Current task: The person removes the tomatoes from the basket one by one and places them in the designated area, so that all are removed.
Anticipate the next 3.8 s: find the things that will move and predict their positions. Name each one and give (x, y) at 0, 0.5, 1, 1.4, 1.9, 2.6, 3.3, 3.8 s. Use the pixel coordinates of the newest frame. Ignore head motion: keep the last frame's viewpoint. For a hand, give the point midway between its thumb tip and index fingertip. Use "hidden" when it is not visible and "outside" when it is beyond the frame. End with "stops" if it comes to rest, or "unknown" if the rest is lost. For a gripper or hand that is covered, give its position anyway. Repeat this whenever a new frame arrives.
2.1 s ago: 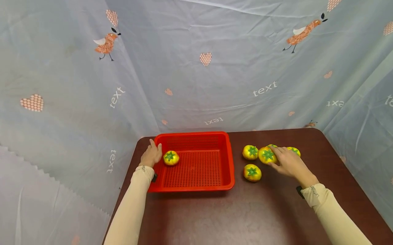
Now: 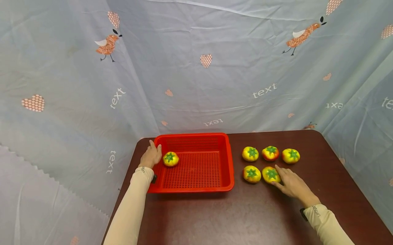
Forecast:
right hand: (264, 174) (266, 165) (259, 152) (249, 147) (236, 141) (214, 136) (201, 137) (186, 143)

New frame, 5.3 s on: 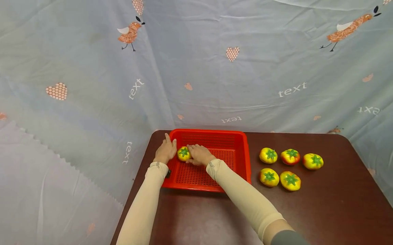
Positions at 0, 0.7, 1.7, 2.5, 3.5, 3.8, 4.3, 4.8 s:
yellow tomato with green leaves: (184, 154) (184, 154) (200, 143) (220, 140) (260, 136) (274, 137) (298, 150) (314, 168)
right hand: (179, 152) (179, 151) (194, 142) (214, 139) (254, 135) (268, 137) (293, 150) (308, 168)

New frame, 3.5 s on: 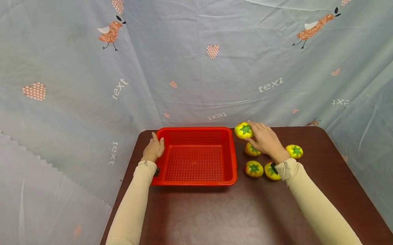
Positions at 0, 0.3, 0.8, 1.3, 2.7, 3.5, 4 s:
yellow tomato with green leaves: (244, 131) (257, 131) (279, 141) (294, 158) (291, 165) stops
right hand: (237, 130) (251, 131) (274, 142) (288, 158) (285, 165) stops

